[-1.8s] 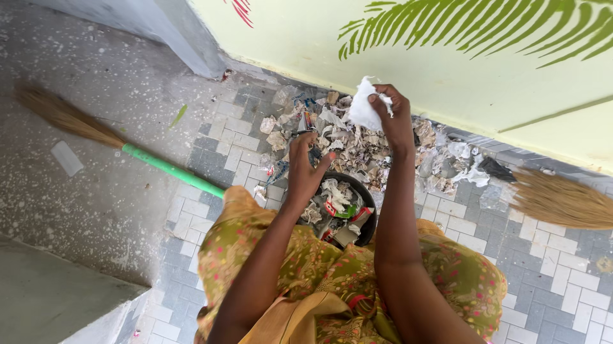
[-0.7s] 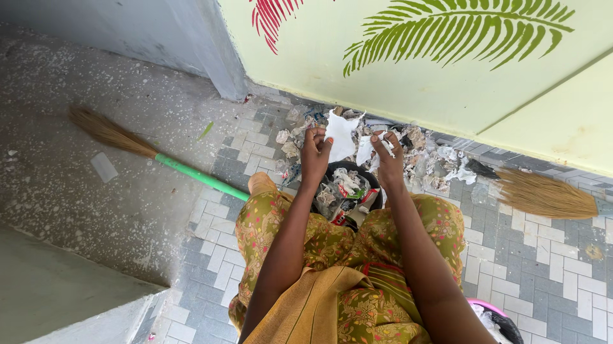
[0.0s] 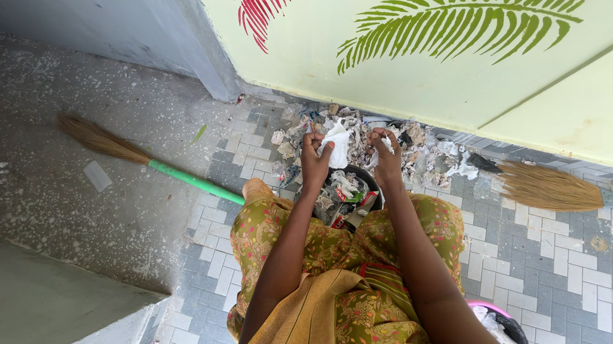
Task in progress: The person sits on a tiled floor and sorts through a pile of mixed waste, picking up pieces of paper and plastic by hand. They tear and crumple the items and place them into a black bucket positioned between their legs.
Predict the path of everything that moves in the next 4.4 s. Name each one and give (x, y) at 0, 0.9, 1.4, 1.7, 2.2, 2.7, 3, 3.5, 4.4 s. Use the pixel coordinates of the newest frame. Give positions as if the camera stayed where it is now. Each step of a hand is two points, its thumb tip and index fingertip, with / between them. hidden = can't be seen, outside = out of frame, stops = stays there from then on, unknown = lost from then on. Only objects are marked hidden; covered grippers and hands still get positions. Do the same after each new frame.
white paper scrap: (337, 145) (348, 153) (343, 152) (350, 152) (358, 151) (349, 152) (349, 154) (366, 146) (347, 156)
left hand: (331, 143)/(323, 138) (344, 153)/(340, 151) (339, 154)/(334, 152) (342, 154)/(339, 150) (345, 157)/(344, 152) (342, 166)/(342, 140) (345, 160)/(342, 140) (339, 152)/(338, 143) (342, 161)/(344, 144)
right hand: (374, 134)/(375, 130) (390, 133)/(378, 125) (376, 145)/(377, 131) (363, 147)/(364, 142) (382, 137)/(387, 135) (353, 152)/(357, 139) (351, 156)/(353, 149) (371, 142)/(375, 134) (351, 153)/(359, 143)

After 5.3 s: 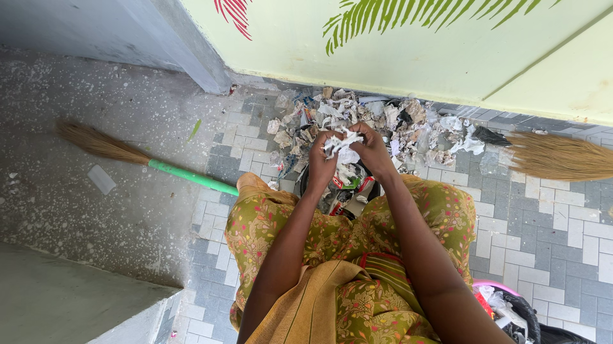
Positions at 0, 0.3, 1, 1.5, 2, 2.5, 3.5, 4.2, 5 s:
left hand: (337, 153)/(340, 138) (329, 155)/(332, 147) (334, 146)/(341, 142) (333, 142)/(330, 136) (337, 145)/(336, 139) (340, 142)/(341, 138) (337, 140)/(336, 134) (339, 143)/(339, 137) (341, 145)/(332, 137)
right hand: (348, 145)/(347, 137) (351, 131)/(343, 142) (346, 142)/(344, 132) (349, 142)/(348, 135) (349, 135)/(345, 133) (346, 140)/(347, 135) (345, 142)/(347, 133) (342, 144)/(345, 135) (340, 146)/(342, 135)

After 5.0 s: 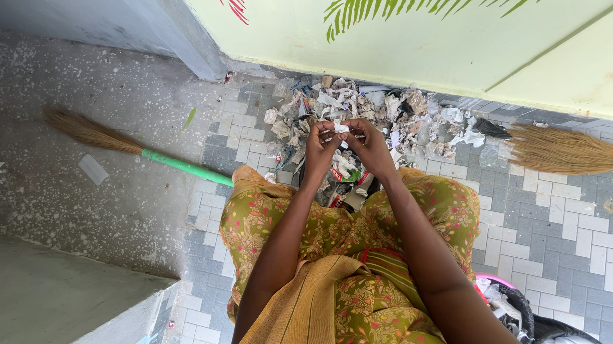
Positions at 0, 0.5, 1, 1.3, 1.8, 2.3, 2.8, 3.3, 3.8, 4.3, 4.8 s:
left hand: (343, 136)/(333, 126) (343, 137)/(336, 132) (342, 136)/(334, 130) (340, 136)/(333, 130) (341, 136)/(335, 131) (338, 138)/(337, 131) (341, 138)/(338, 133) (338, 138)/(338, 131) (344, 140)/(342, 135) (344, 143)/(342, 142) (340, 140)/(336, 132)

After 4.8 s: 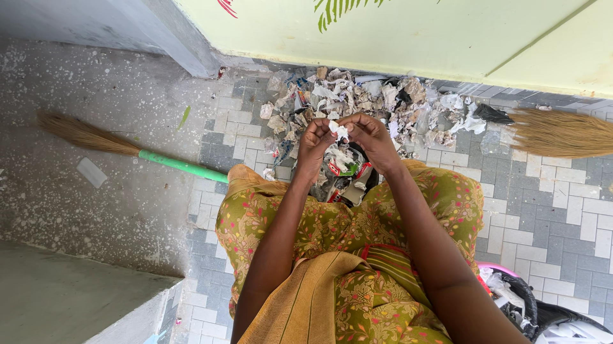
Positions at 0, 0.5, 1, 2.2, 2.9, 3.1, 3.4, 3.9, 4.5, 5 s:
left hand: (336, 133)/(332, 125) (338, 133)/(336, 127) (342, 134)/(339, 125) (341, 136)/(339, 131) (342, 141)/(340, 134) (342, 142)/(339, 135) (340, 140)/(340, 134) (340, 141)/(339, 136) (337, 137)/(337, 136) (332, 138)/(332, 137)

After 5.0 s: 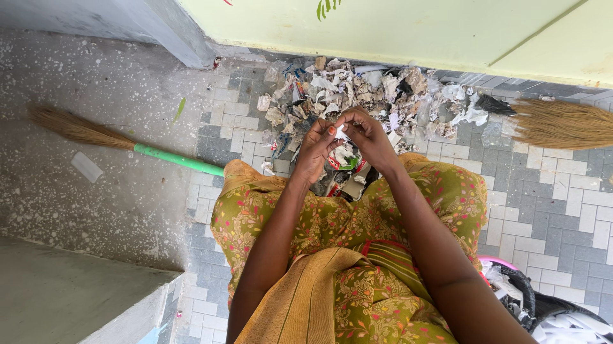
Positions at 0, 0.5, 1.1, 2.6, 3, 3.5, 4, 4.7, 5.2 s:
right hand: (341, 127)/(338, 127) (343, 132)/(328, 124) (336, 139)/(329, 120) (341, 134)/(334, 124) (341, 135)/(333, 125) (341, 139)/(332, 130) (338, 143)/(331, 128) (340, 131)/(343, 129) (335, 139)/(341, 137)

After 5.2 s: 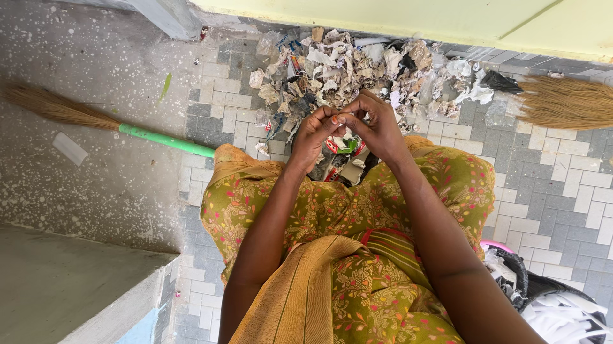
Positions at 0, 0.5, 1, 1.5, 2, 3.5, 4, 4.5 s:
left hand: (336, 119)/(341, 118) (344, 119)/(339, 114) (342, 114)/(341, 114) (346, 117)/(345, 115) (352, 146)/(349, 133) (344, 125)/(338, 116) (346, 131)/(339, 124) (346, 132)/(339, 124)
right hand: (339, 118)/(345, 116) (346, 106)/(345, 109) (343, 106)/(347, 106) (348, 110)/(348, 112) (347, 135)/(341, 121) (348, 116)/(345, 110) (346, 125)/(346, 114) (346, 125)/(345, 115)

